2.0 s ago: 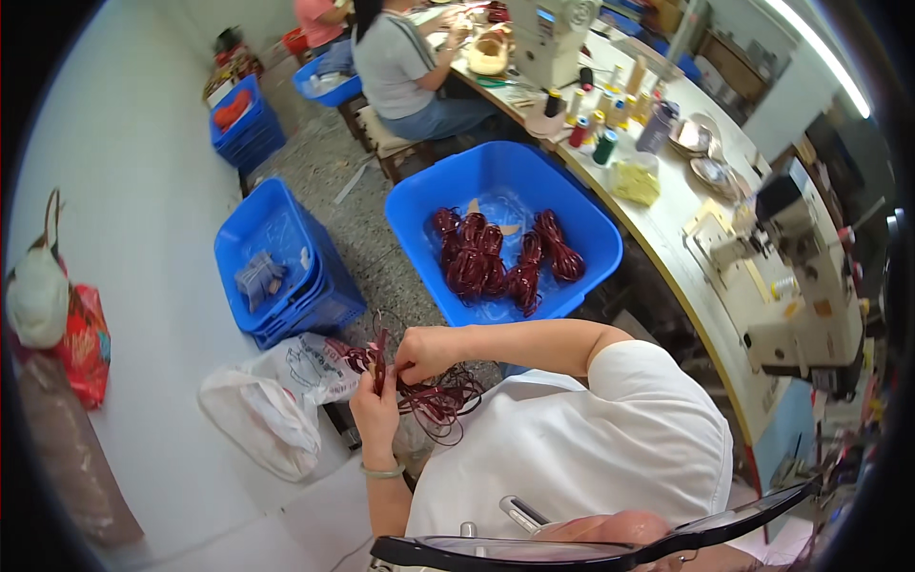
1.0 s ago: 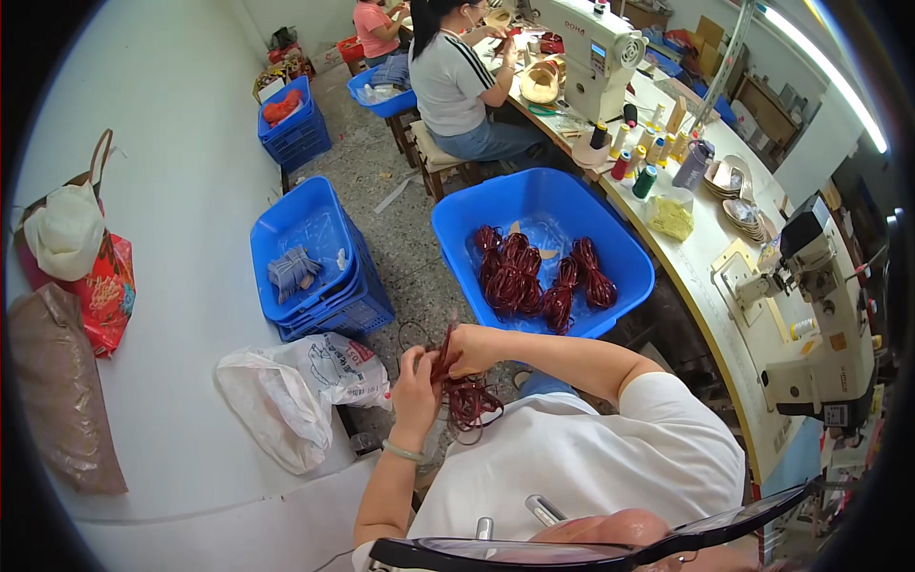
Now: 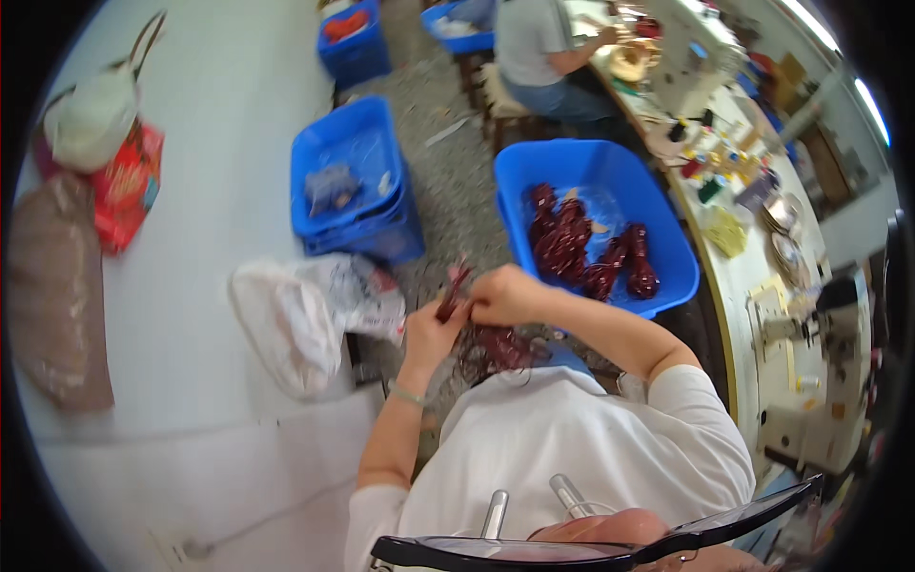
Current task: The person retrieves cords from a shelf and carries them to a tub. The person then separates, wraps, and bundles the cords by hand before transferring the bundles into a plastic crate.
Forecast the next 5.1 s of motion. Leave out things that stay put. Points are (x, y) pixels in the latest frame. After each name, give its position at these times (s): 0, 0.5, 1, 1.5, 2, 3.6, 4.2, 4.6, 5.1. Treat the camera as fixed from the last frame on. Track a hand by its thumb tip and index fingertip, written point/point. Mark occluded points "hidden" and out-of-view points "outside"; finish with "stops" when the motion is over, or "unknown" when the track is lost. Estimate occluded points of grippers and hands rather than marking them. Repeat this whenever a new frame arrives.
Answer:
long dark red cord bundle: (486, 337) (466, 310) (393, 313) (365, 317) (332, 306) (424, 263) (456, 281) (602, 237) (595, 447)
left hand: (465, 308)/(459, 306) (431, 309)/(432, 300) (339, 306)/(352, 304) (331, 292)/(356, 278) (251, 212)/(296, 217) (415, 265)/(439, 278) (463, 298)/(467, 294) (511, 316)/(510, 317) (638, 404)/(629, 412)
right hand: (478, 313)/(483, 305) (463, 282)/(462, 283) (419, 248)/(422, 254) (373, 283)/(373, 282) (356, 311)/(336, 266) (439, 206)/(438, 202) (489, 273)/(459, 240) unknown

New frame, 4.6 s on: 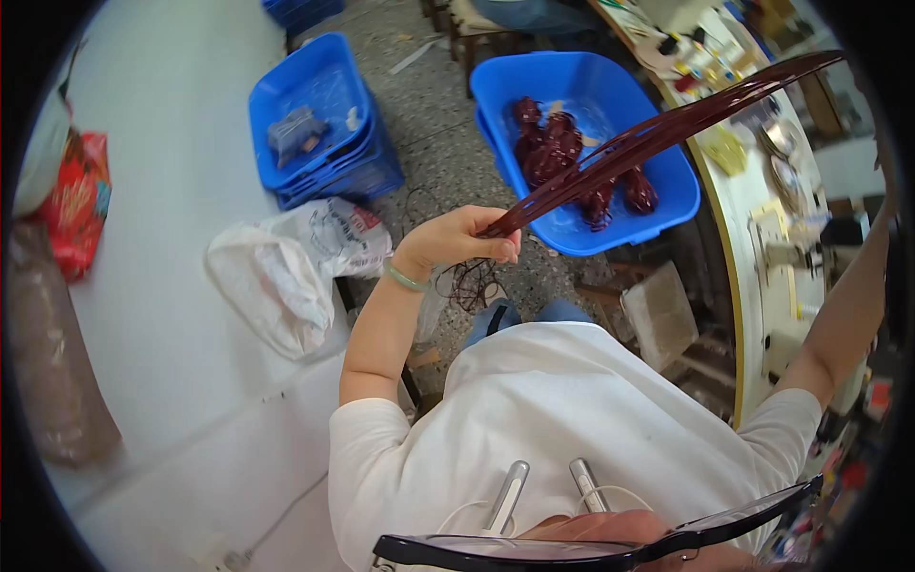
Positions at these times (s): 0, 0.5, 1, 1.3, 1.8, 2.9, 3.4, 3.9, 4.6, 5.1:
long dark red cord bundle: (615, 154) (617, 383) (652, 431) (636, 418) (640, 396) (646, 421) (691, 436) (671, 417) (736, 355) (703, 371)
left hand: (519, 247)/(516, 248) (660, 338)/(647, 344) (640, 459)/(640, 445) (643, 419)/(637, 410) (642, 386)/(637, 383) (629, 414)/(648, 391) (601, 386)/(602, 372) (624, 330)/(624, 330) (688, 253)/(719, 236) (633, 210)/(618, 182)

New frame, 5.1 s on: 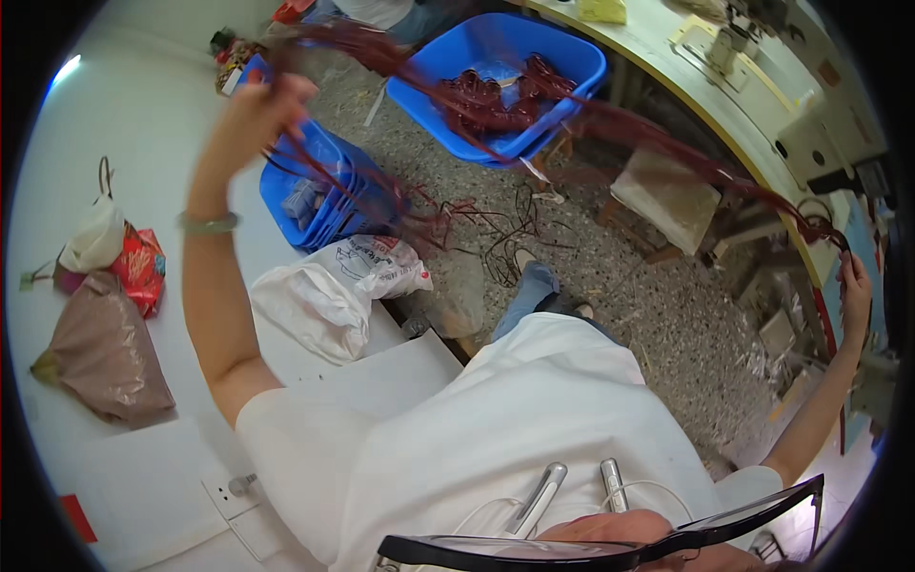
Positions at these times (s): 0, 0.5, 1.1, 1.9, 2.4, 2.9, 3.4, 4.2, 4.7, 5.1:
long dark red cord bundle: (565, 122) (505, 173) (559, 241) (731, 268) (693, 250) (751, 184) (701, 124) (579, 89) (596, 179) (579, 177)
left hand: (268, 71)/(287, 67) (201, 107)/(218, 83) (361, 157)/(367, 140) (685, 287)/(696, 277) (667, 244)/(676, 223) (777, 162)/(803, 114) (711, 181)/(708, 154) (583, 47)/(615, 62) (610, 207)/(623, 213) (614, 221)/(620, 213)
right hand: (849, 263)/(843, 261) (842, 250)/(835, 245) (825, 319)/(822, 321) (831, 317)/(840, 292) (707, 266)/(704, 254) (685, 204)/(678, 173) (693, 59)/(679, 62) (670, 181)/(669, 137) (658, 167)/(647, 149) (619, 195)/(615, 174)

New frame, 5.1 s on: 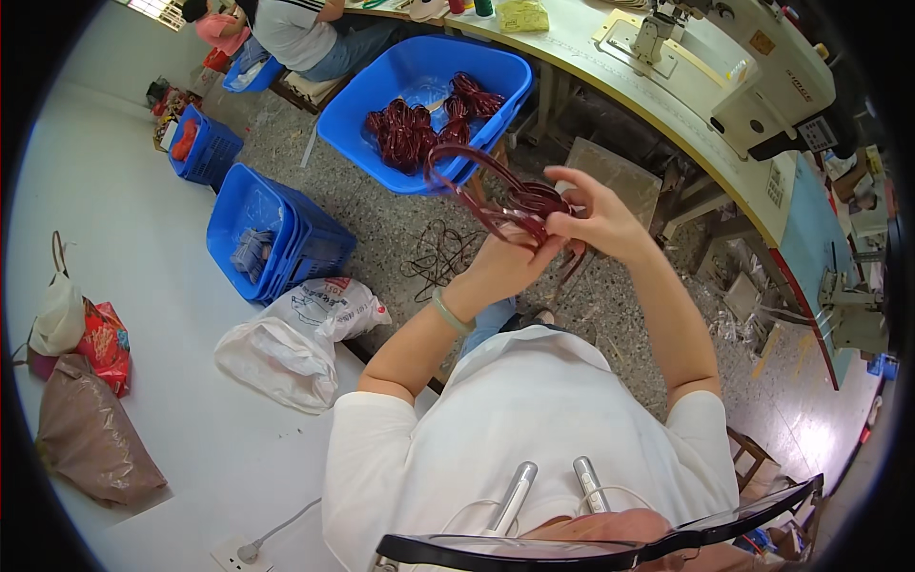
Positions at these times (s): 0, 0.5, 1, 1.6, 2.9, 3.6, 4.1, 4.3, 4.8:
long dark red cord bundle: (515, 200) (591, 139) (608, 119) (716, 256) (631, 297) (718, 331) (608, 327) (667, 338) (643, 318)
left hand: (556, 238)/(562, 228) (560, 226)/(565, 207) (524, 117)/(543, 115) (609, 221)/(615, 208) (605, 293)/(618, 276) (540, 291)/(541, 283) (607, 304)/(614, 275) (577, 288)/(575, 278) (627, 306)/(631, 293)
right hand: (557, 213)/(551, 190) (665, 173)/(640, 136) (723, 180)/(649, 148) (782, 368)/(764, 343) (642, 260)/(619, 273) (809, 379)/(809, 364) (655, 329)/(646, 347) (776, 374)/(766, 376) (648, 295)/(638, 306)

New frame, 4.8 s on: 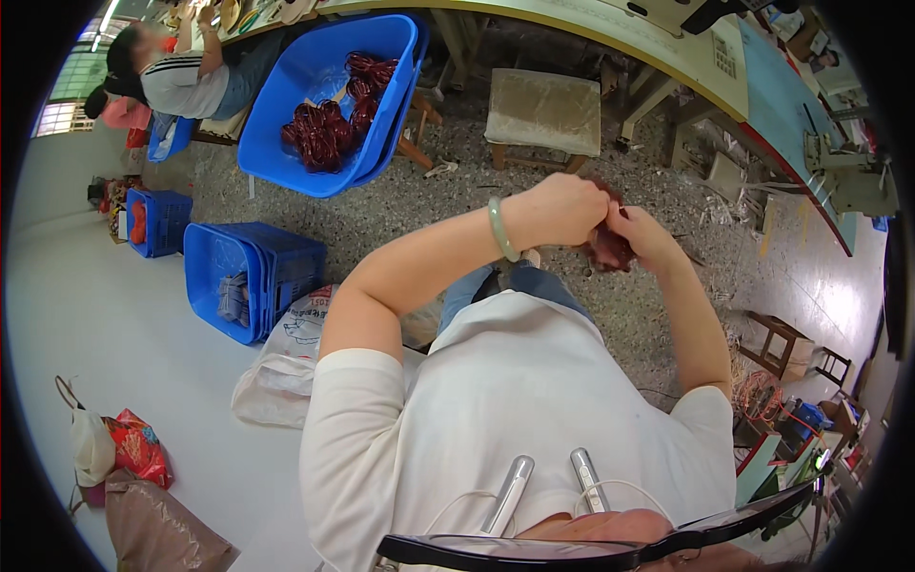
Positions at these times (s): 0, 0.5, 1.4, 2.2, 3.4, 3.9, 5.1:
long dark red cord bundle: (608, 240) (705, 264) (606, 223) (481, 32) (152, 187) (197, 163) (208, 143)
left hand: (585, 233)/(586, 216) (559, 207)/(553, 199) (569, 162)/(585, 138) (494, 72)/outside (149, 186)/(151, 162) (190, 171)/(196, 160) (209, 137)/(211, 129)
right hand: (604, 214)/(599, 228) (827, 318)/(817, 298) (662, 215)/(657, 216) outside (289, 25)/(295, 26) (276, 20)/(280, 19) (251, 13)/(252, 12)

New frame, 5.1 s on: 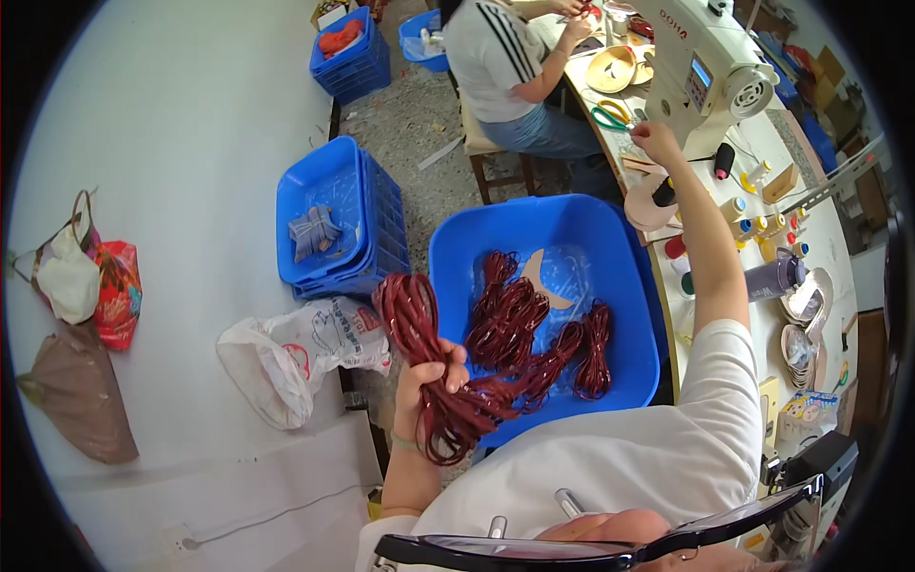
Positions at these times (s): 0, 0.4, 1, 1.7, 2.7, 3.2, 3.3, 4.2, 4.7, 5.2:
long dark red cord bundle: (432, 372) (473, 352) (477, 398) (451, 402) (491, 312) (485, 306) (476, 300) (545, 336) (483, 277) (479, 285)
small dark red cord bundle: (595, 350) (595, 350) (595, 350) (595, 350) (597, 352) (569, 358) (573, 351) (584, 344) (546, 281) (532, 285)
small dark red cord bundle: (550, 365) (550, 365) (550, 365) (550, 365) (550, 365) (536, 373) (544, 371) (563, 362) (528, 292) (511, 296)
thick dark red cord bundle: (508, 326) (508, 326) (508, 326) (508, 326) (508, 326) (519, 320) (512, 313) (561, 331) (510, 275) (499, 283)
pale rubber band: (631, 132) (503, 321) (508, 394) (507, 415) (490, 315) (486, 293) (474, 288) (549, 331) (486, 271) (477, 271)
left hand: (440, 367)/(452, 343) (490, 367)/(491, 336) (477, 415)/(483, 376) (479, 404)/(483, 373) (510, 322)/(489, 298) (498, 308)/(493, 300) (493, 302)/(488, 298) (561, 340)/(561, 325) (506, 277)/(504, 276) (493, 272)/(500, 276)
right hand: (634, 141)/(635, 138) (502, 318)/(496, 310) (516, 452)/(461, 347) (490, 463)/(484, 375) (588, 356)/(611, 348) (553, 354)/(566, 350) (557, 351)/(570, 346) (574, 358)/(575, 344) (533, 292)/(534, 276) (521, 286)/(519, 286)

